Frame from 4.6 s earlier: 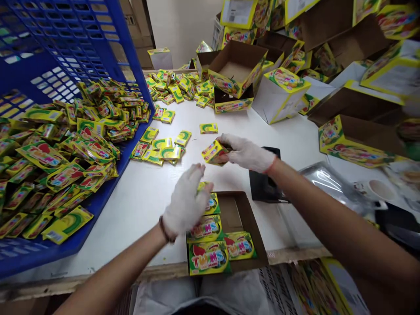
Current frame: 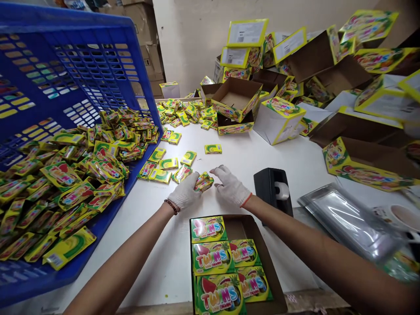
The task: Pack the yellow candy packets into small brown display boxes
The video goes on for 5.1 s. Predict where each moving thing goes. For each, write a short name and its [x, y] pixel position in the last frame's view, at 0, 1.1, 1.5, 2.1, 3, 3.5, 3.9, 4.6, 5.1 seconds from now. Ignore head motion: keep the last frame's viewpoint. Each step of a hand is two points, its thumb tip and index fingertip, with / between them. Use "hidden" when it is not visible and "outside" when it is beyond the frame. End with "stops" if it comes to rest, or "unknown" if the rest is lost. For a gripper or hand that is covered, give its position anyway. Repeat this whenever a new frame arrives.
brown display box: [235, 265] [227, 258] [227, 264] [228, 262] [230, 261] stops
bunch of yellow candy packets: [204, 182] [297, 275] [283, 264] [245, 230] [236, 231] [236, 228] [237, 231] [236, 232] [235, 228]
left hand: [201, 192]/[201, 184] [233, 275]/[226, 240] [260, 269]/[251, 257] [236, 269]/[226, 237] [235, 274]/[225, 243] [269, 308]/[247, 287] [269, 310]/[246, 288] stops
right hand: [216, 184]/[206, 173] [307, 272]/[295, 259] [291, 281]/[287, 260] [256, 250]/[245, 226] [239, 239]/[235, 224] [240, 229]/[235, 222] [243, 233]/[236, 226] [236, 231]/[229, 225] [238, 232]/[232, 230]

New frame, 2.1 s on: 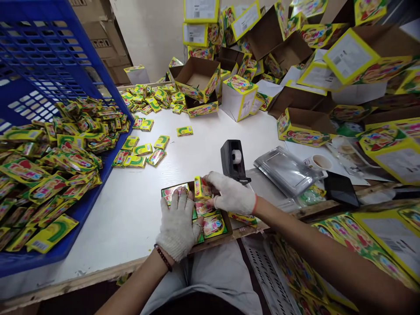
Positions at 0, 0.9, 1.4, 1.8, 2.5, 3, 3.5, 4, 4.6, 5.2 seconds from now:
small stack of yellow candy packets: [244, 218] [244, 218] [244, 218] [244, 218] [244, 218] [244, 218] [244, 218] [244, 218] [239, 213] [232, 201]
left hand: [199, 216]/[192, 197] [198, 219]/[191, 201] [222, 234]/[209, 227] [222, 235]/[209, 228] [221, 235]/[209, 229] [221, 235]/[210, 230] [221, 236]/[211, 224] [221, 236]/[215, 216] [209, 220]/[209, 220] [220, 223]/[208, 213]
right hand: [212, 199]/[205, 185] [203, 197]/[201, 187] [204, 190]/[202, 186] [207, 192]/[203, 189] [202, 193]/[199, 190] [204, 193]/[201, 193] [208, 198]/[203, 192] [203, 200]/[200, 196] [245, 214]/[239, 205] [240, 210]/[235, 208]

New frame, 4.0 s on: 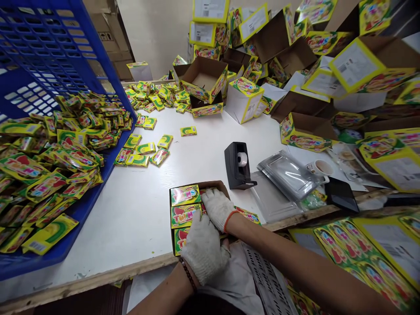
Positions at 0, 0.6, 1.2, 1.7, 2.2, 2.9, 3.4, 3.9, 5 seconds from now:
small stack of yellow candy packets: [247, 215] [245, 217] [239, 204] [238, 212] [209, 194] [208, 200] [216, 200] [213, 196] [208, 195]
handful of yellow candy packets: [138, 160] [138, 160] [138, 160] [138, 160] [138, 160] [138, 160] [138, 160] [138, 160] [139, 180]
yellow candy packet: [159, 157] [159, 157] [159, 157] [159, 157] [159, 157] [159, 157] [159, 157] [159, 157] [205, 168]
left hand: [227, 240]/[221, 219] [217, 223]/[217, 224] [226, 226]/[213, 216] [226, 227]/[215, 215] [227, 231]/[216, 218] [227, 229]/[220, 214] [223, 209]/[220, 196] [231, 214]/[226, 209] [138, 173]/[145, 177]
right hand: [207, 202]/[204, 198] [250, 218]/[244, 209] [247, 214]/[241, 211] [242, 225]/[238, 213] [212, 194]/[208, 189] [212, 197]/[206, 197] [228, 204]/[221, 200] [228, 190]/[225, 192] [203, 175]/[202, 162]

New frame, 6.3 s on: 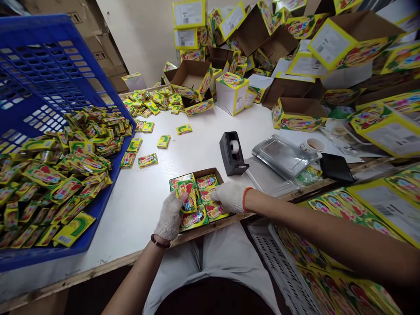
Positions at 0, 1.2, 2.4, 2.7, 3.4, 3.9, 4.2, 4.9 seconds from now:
handful of yellow candy packets: [188, 198] [211, 194] [208, 193] hidden hidden hidden hidden hidden
yellow candy packet: [148, 160] [148, 159] [204, 177] [207, 175] [204, 178] stops
yellow candy packet: [128, 159] [128, 159] [128, 159] [128, 159] [128, 159] [125, 156] [140, 161] [157, 182]
yellow candy packet: [163, 141] [163, 141] [163, 141] [163, 141] [163, 141] [161, 142] [167, 142] [172, 142]
left hand: [190, 192]/[189, 190] [158, 168]/[158, 162] [194, 186]/[194, 176] [218, 192]/[217, 176] [223, 202]/[213, 191] [142, 156]/[133, 149] [146, 166]/[143, 160] [161, 177]/[166, 178]
right hand: [223, 214]/[216, 206] [212, 191]/[204, 193] [214, 173]/[210, 172] [217, 173]/[214, 172] unknown

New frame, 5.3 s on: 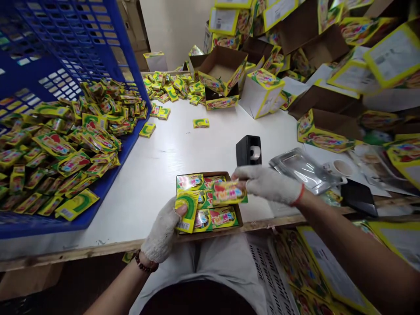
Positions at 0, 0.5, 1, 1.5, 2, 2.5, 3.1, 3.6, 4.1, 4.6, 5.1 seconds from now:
yellow candy packet: [186, 211] [189, 213] [203, 208] [226, 189] [213, 195] [216, 197] [221, 199] [221, 199] hidden hidden hidden
yellow candy packet: [228, 192] [221, 216] [220, 216] [223, 216] [223, 216] [223, 216] [223, 216] [223, 216] hidden hidden hidden
yellow candy packet: [77, 204] [77, 204] [77, 204] [77, 204] [77, 204] [131, 189] [218, 174] [215, 182] stops
yellow candy packet: hidden hidden hidden hidden hidden hidden hidden hidden hidden [94, 156] [145, 159]
left hand: [189, 203]/[193, 195] [191, 204]/[190, 198] [203, 198]/[199, 196] [226, 185]/[222, 179] [125, 199]/[118, 184] [136, 184]/[123, 170] [203, 187]/[194, 163] [212, 202]/[212, 185] [229, 204]/[220, 187] [125, 153]/[114, 153] [142, 162]/[142, 164]
right hand: [236, 183]/[230, 183] [231, 219]/[227, 212] [234, 222]/[220, 211] [227, 201]/[216, 182] [224, 199]/[214, 196] [223, 204]/[213, 194] [229, 170]/[225, 170] [225, 177]/[222, 179] [233, 188]/[220, 178] [219, 192]/[215, 183] [217, 193]/[212, 185]

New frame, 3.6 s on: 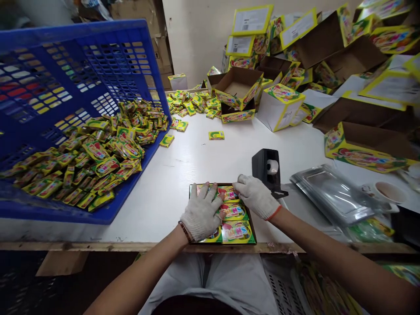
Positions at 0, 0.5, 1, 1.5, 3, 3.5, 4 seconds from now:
yellow candy packet: hidden hidden [124, 161] [164, 167] [231, 231] stops
yellow candy packet: hidden hidden hidden [131, 184] [174, 191] [233, 207] [226, 209]
left hand: [224, 215]/[225, 197] [242, 218]/[233, 200] [148, 160]/[138, 159] [161, 169]/[161, 171] [175, 198]/[166, 184] [222, 216]/[235, 194] [162, 178]/[158, 173]
right hand: [239, 190]/[236, 192] [247, 202]/[234, 190] [231, 205]/[228, 195] [229, 205]/[225, 197] [232, 217]/[232, 220] [244, 205]/[240, 188] [229, 203]/[228, 206]

